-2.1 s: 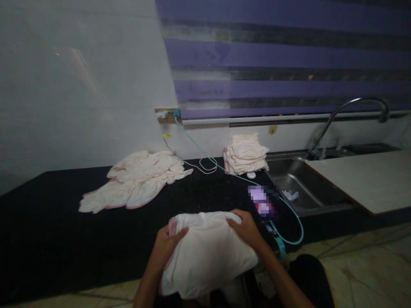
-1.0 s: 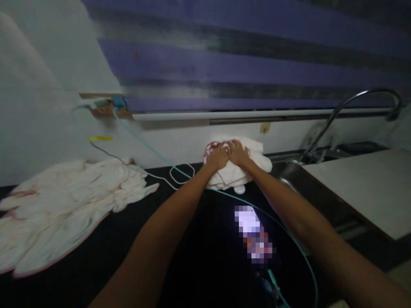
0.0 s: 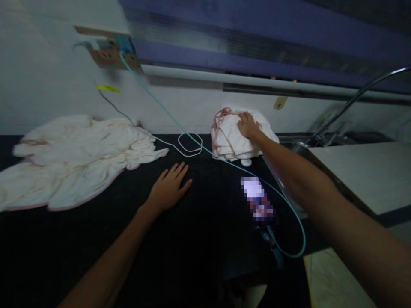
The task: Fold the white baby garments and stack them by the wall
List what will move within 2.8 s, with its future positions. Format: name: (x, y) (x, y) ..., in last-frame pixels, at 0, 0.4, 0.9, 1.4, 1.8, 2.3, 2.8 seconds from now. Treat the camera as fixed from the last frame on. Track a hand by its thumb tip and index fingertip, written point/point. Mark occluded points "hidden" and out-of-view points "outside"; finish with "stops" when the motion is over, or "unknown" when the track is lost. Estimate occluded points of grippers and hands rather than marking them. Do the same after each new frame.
left hand: (189, 182)/(187, 168) (190, 182)/(189, 169) (186, 181)/(189, 169) (180, 176)/(179, 165) (180, 177)/(178, 165) (182, 179)/(185, 168) (182, 178)/(185, 168)
right hand: (240, 123)/(240, 116) (224, 127)/(222, 116) (189, 177)/(193, 164) stops

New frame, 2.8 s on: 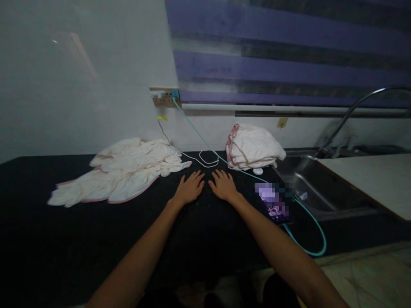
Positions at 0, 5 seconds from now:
white baby garment with pink trim: (103, 186) (214, 223)
left hand: (203, 182)/(204, 175) (218, 186)/(215, 183)

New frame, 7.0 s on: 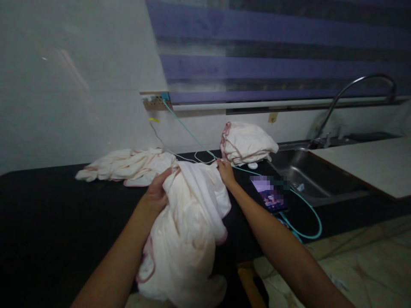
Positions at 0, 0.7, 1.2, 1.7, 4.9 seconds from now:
white baby garment with pink trim: (187, 227) (191, 230) (191, 231) (192, 232) (184, 211)
right hand: (217, 158)/(218, 168) (197, 173)/(202, 181) (202, 170)/(206, 179) (202, 170)/(206, 178) (160, 234)/(159, 230)

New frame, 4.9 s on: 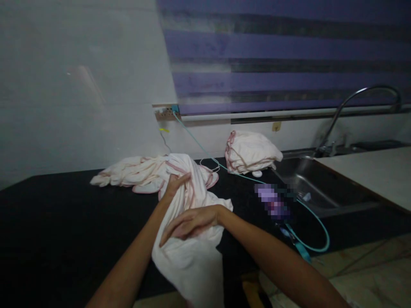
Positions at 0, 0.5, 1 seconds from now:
white baby garment with pink trim: (191, 218) (190, 210) (186, 208)
right hand: (169, 240)/(167, 236) (204, 186)/(210, 174) (216, 173)/(216, 171)

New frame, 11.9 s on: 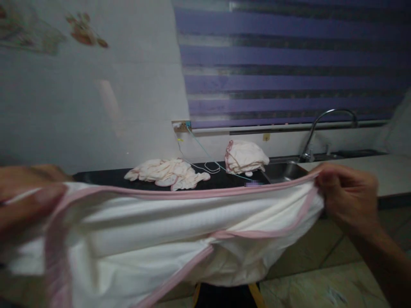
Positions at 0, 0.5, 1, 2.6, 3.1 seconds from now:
white baby garment with pink trim: (186, 235) (205, 219) (211, 214) (222, 210) (219, 207)

